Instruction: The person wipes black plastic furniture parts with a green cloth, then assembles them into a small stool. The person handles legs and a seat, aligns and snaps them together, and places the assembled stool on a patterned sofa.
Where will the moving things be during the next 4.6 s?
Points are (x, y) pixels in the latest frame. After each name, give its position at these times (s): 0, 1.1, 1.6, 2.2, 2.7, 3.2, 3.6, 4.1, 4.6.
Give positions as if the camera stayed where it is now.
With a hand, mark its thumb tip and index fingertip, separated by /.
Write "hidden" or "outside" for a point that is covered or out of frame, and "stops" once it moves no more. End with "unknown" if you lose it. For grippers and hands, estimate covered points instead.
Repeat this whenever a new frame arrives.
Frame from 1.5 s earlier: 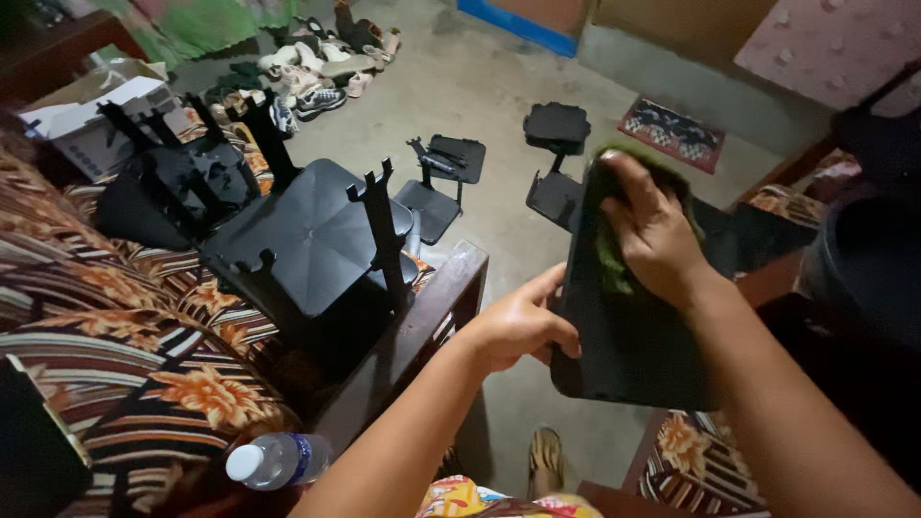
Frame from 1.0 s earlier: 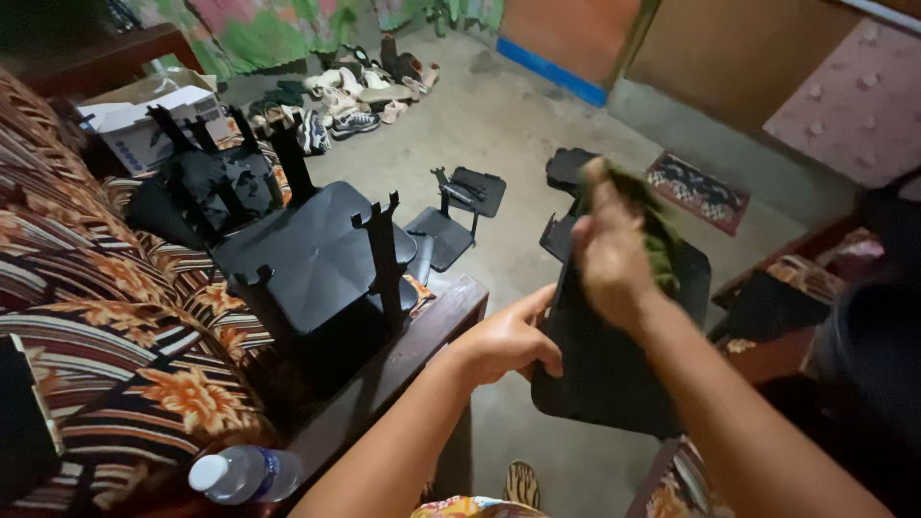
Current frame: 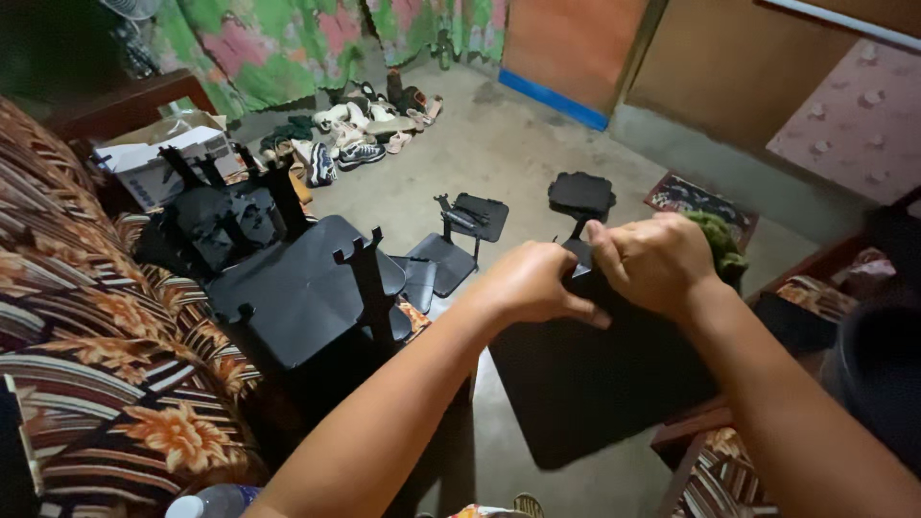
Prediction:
black square plastic panel: (612, 353) (595, 280) (623, 264) (584, 207) (641, 236) (688, 269) (663, 337) (638, 350) (630, 362)
green cloth: (715, 245) (658, 255) (710, 226) (635, 315) (647, 285) (658, 371) (751, 321) (627, 271) (606, 287)
left hand: (601, 326)/(561, 294) (571, 262)/(564, 269) (576, 241)/(574, 255) (544, 208)/(547, 208) (595, 238)/(591, 252) (552, 253)/(544, 280) (550, 275)/(561, 281) (592, 252)/(590, 238) (579, 265)/(577, 247)
right hand: (597, 235)/(618, 260) (667, 230)/(698, 208) (698, 194)/(725, 166) (635, 296)/(655, 268) (619, 249)/(636, 213) (761, 273)/(783, 273) (882, 303)/(848, 292) (648, 252)/(632, 218) (596, 262)/(592, 219)

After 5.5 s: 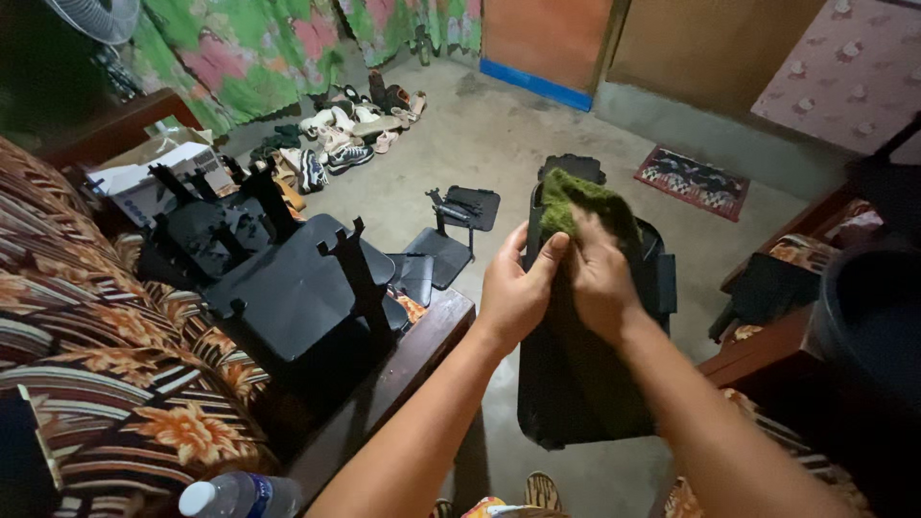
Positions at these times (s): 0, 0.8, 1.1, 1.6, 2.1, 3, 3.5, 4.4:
black square plastic panel: (593, 317) (581, 288) (579, 283) (593, 299) (595, 306) (597, 290) (592, 249) (599, 233)
green cloth: (583, 230) (638, 293) (637, 296) (657, 299) (660, 299) (595, 212) (590, 256) (613, 292)
left hand: (565, 236)/(558, 216) (512, 223)/(519, 202) (504, 214)/(510, 197) (526, 232)/(528, 211) (541, 233)/(544, 220) (539, 203)/(556, 198) (510, 179)/(530, 194) (542, 207)/(563, 219)
right hand: (579, 247)/(581, 212) (665, 245)/(674, 245) (664, 250)/(665, 238) (676, 230)/(685, 220) (681, 225)/(684, 207) (553, 249)/(556, 221) (554, 283)/(541, 269) (565, 353)/(583, 321)

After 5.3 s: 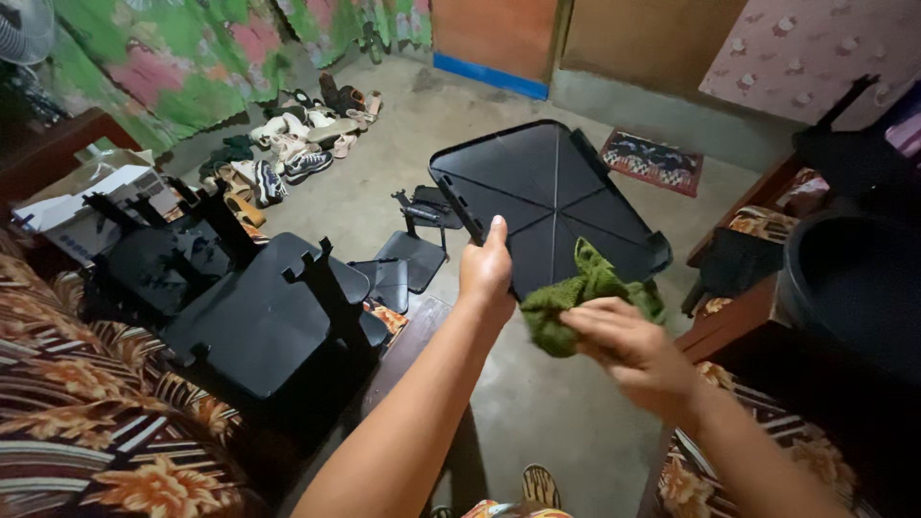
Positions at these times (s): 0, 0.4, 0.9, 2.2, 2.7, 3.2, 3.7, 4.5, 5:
black square plastic panel: (554, 213) (568, 233) (551, 223) (552, 255) (538, 243) (558, 239) (559, 235) (608, 311) (597, 311)
green cloth: (583, 299) (622, 261) (642, 288) (632, 268) (655, 315) (720, 304) (678, 297) (610, 222) (648, 227)
left hand: (494, 220)/(511, 227) (513, 222)/(527, 225) (493, 215)/(506, 216) (497, 241)/(514, 247) (479, 230)/(492, 237) (480, 231)/(493, 226) (490, 223)/(500, 219) (570, 291)/(572, 270) (571, 291)/(562, 255)
right hand: (591, 356)/(566, 321) (613, 285)/(613, 260) (673, 303)/(653, 278) (628, 272)/(629, 266) (647, 304)/(640, 289) (758, 255)/(728, 255) (696, 256)/(690, 255) (608, 210)/(586, 201) (659, 187)/(654, 186)

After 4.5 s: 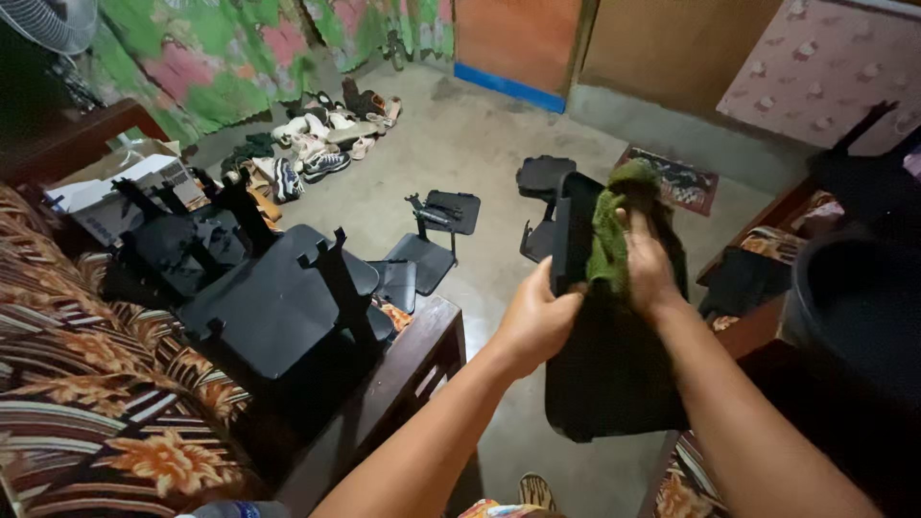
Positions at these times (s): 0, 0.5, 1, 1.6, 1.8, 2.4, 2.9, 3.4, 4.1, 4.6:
black square plastic panel: (616, 317) (604, 316) (615, 288) (633, 295) (665, 301) (589, 264) (581, 257) (535, 277) (425, 252) (248, 274)
green cloth: (622, 230) (659, 239) (763, 243) (699, 226) (734, 229) (810, 295) (555, 295) (542, 248) (538, 287) (458, 314)
left hand: (579, 295)/(582, 275) (580, 294)/(572, 259) (599, 278)/(597, 270) (611, 290)/(610, 279) (643, 325)/(577, 245) (530, 269)/(526, 273) (513, 276)/(528, 265) (502, 310)/(504, 290) (406, 315)/(407, 299) (201, 408)/(212, 379)
right hand: (620, 218)/(599, 209) (671, 200)/(667, 199) (741, 195)/(739, 196) (748, 195)/(720, 217) (799, 202)/(770, 218) (673, 207)/(683, 193) (526, 279)/(519, 230) (534, 211)/(547, 205) (542, 261)/(537, 255) (456, 287)/(449, 281)

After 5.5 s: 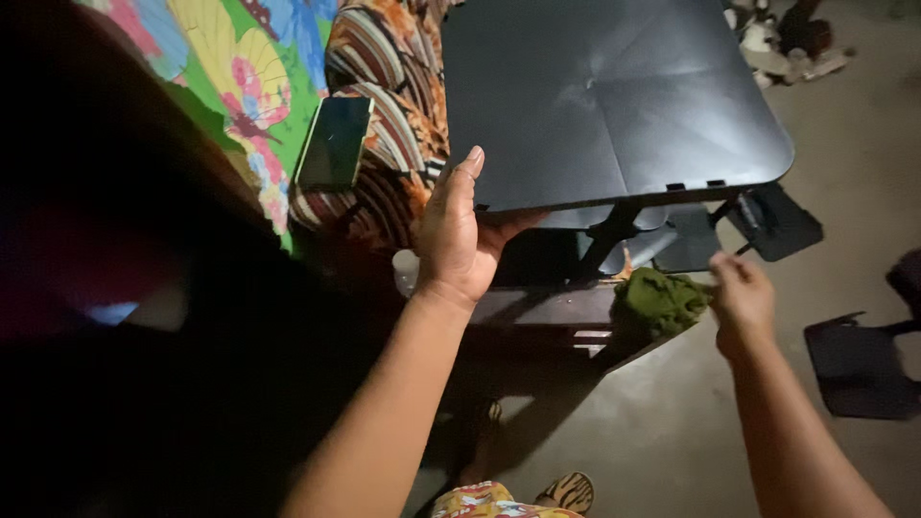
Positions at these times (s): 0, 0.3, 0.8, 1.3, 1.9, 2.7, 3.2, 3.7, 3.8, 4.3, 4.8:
black square plastic panel: (597, 86) (644, 106) (673, 115) (649, 97) (595, 61) (569, 51) (582, 53) (567, 40) (561, 39) stops
left hand: (473, 153)/(494, 146) (521, 142)/(542, 133) (565, 213)/(548, 146) (540, 173)/(520, 120) (498, 138)/(485, 101) (511, 141)/(486, 93) (511, 144)/(490, 102) (497, 146)/(496, 97) (507, 142)/(495, 95) (505, 141)/(493, 98) (493, 92)/(508, 105)
right hand: (715, 253)/(716, 255) (811, 191)/(774, 197) (809, 212)/(795, 213) (785, 186)/(759, 177) (714, 125)/(703, 130) (551, 105)/(541, 127) (562, 108)/(561, 116) (554, 101)/(545, 109) (550, 99)/(540, 107) (546, 96)/(539, 105) (543, 101)/(534, 111)

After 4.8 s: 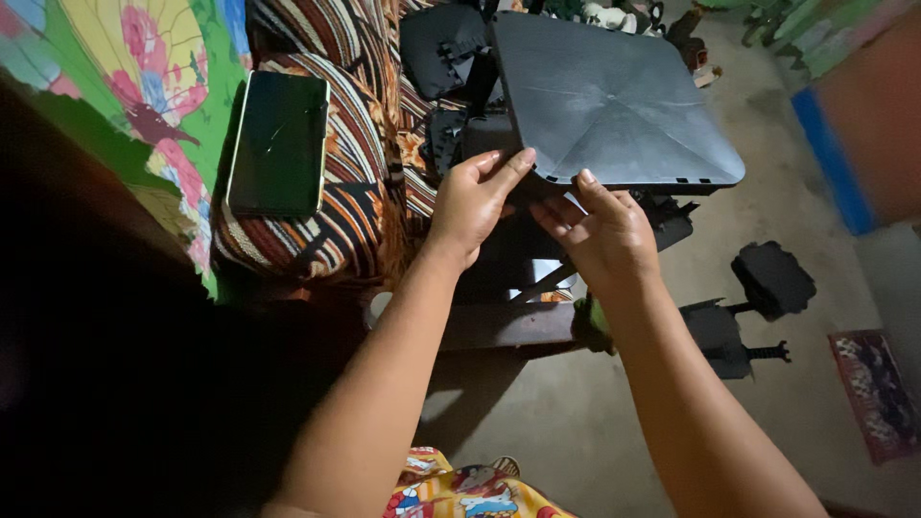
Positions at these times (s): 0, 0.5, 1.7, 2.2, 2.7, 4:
left hand: (528, 154)/(534, 163) (499, 178)/(512, 155) (508, 183)/(521, 154) (507, 153)/(523, 166) (507, 159)/(520, 162) (542, 146)/(500, 123)
right hand: (591, 172)/(574, 178) (590, 174)/(574, 180) (591, 165)/(581, 181) (578, 181)/(577, 195) (596, 167)/(589, 182) (717, 225)/(710, 238)

